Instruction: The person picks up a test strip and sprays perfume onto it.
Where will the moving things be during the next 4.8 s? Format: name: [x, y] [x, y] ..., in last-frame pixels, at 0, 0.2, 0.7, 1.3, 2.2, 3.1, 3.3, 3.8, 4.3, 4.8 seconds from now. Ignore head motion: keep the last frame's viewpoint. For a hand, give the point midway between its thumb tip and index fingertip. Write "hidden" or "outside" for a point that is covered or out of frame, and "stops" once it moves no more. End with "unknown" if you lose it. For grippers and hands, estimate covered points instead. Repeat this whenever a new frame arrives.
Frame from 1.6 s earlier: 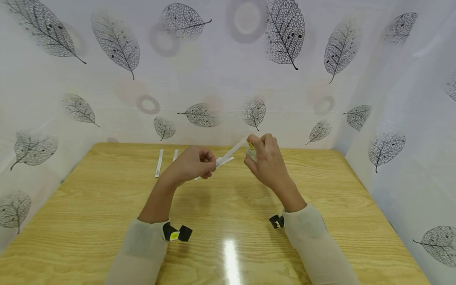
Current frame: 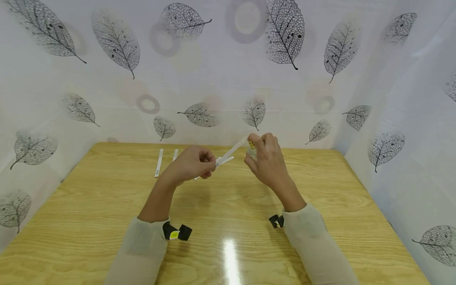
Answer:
white paper test strip: [232, 150] [232, 151] [232, 150] [223, 149] [198, 155] [187, 158] [187, 160] [184, 162] [186, 156] [186, 156]
left hand: [214, 167] [214, 167] [214, 167] [208, 165] [189, 167] [181, 170] [180, 172] [178, 174] [188, 167] [200, 167]

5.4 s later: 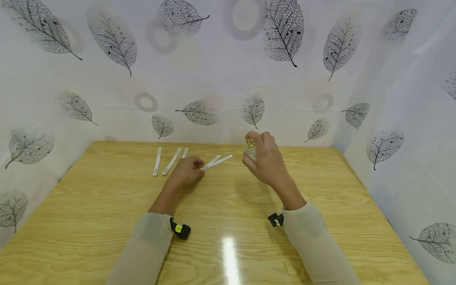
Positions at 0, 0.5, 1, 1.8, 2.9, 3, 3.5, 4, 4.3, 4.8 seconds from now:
white paper test strip: [215, 163] [219, 165] [222, 164] [220, 150] [226, 145] stops
left hand: [204, 168] [203, 171] [203, 171] [204, 161] [204, 154] stops

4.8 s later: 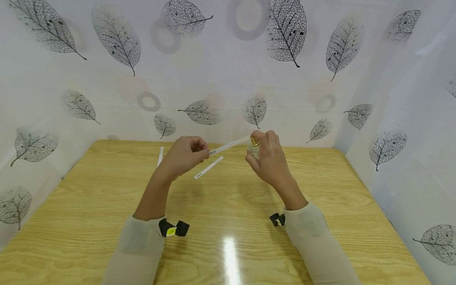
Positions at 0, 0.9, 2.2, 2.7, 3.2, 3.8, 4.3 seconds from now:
white paper test strip: [229, 146] [230, 146] [206, 149] [198, 152] [195, 156] [196, 157] [196, 160]
left hand: [208, 153] [208, 154] [192, 158] [187, 162] [184, 168] stops

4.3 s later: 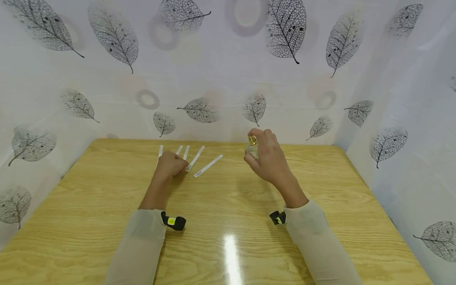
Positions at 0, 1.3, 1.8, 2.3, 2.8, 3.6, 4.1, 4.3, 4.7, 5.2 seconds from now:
white paper test strip: [209, 165] [209, 166] [212, 165] [213, 166] [212, 165] [220, 156] [222, 150] [223, 148] [225, 147] [227, 147]
left hand: [185, 167] [197, 174] [197, 175] [197, 174] [198, 174] [203, 167] [206, 163] [207, 162] stops

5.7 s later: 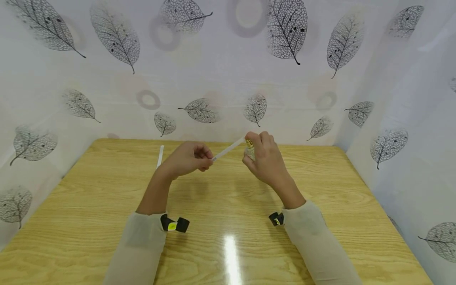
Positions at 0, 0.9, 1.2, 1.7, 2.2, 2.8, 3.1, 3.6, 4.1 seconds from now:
white paper test strip: [229, 149] [230, 148] [230, 147] [230, 147] [230, 148] [230, 148] [229, 148] [225, 149] [216, 153]

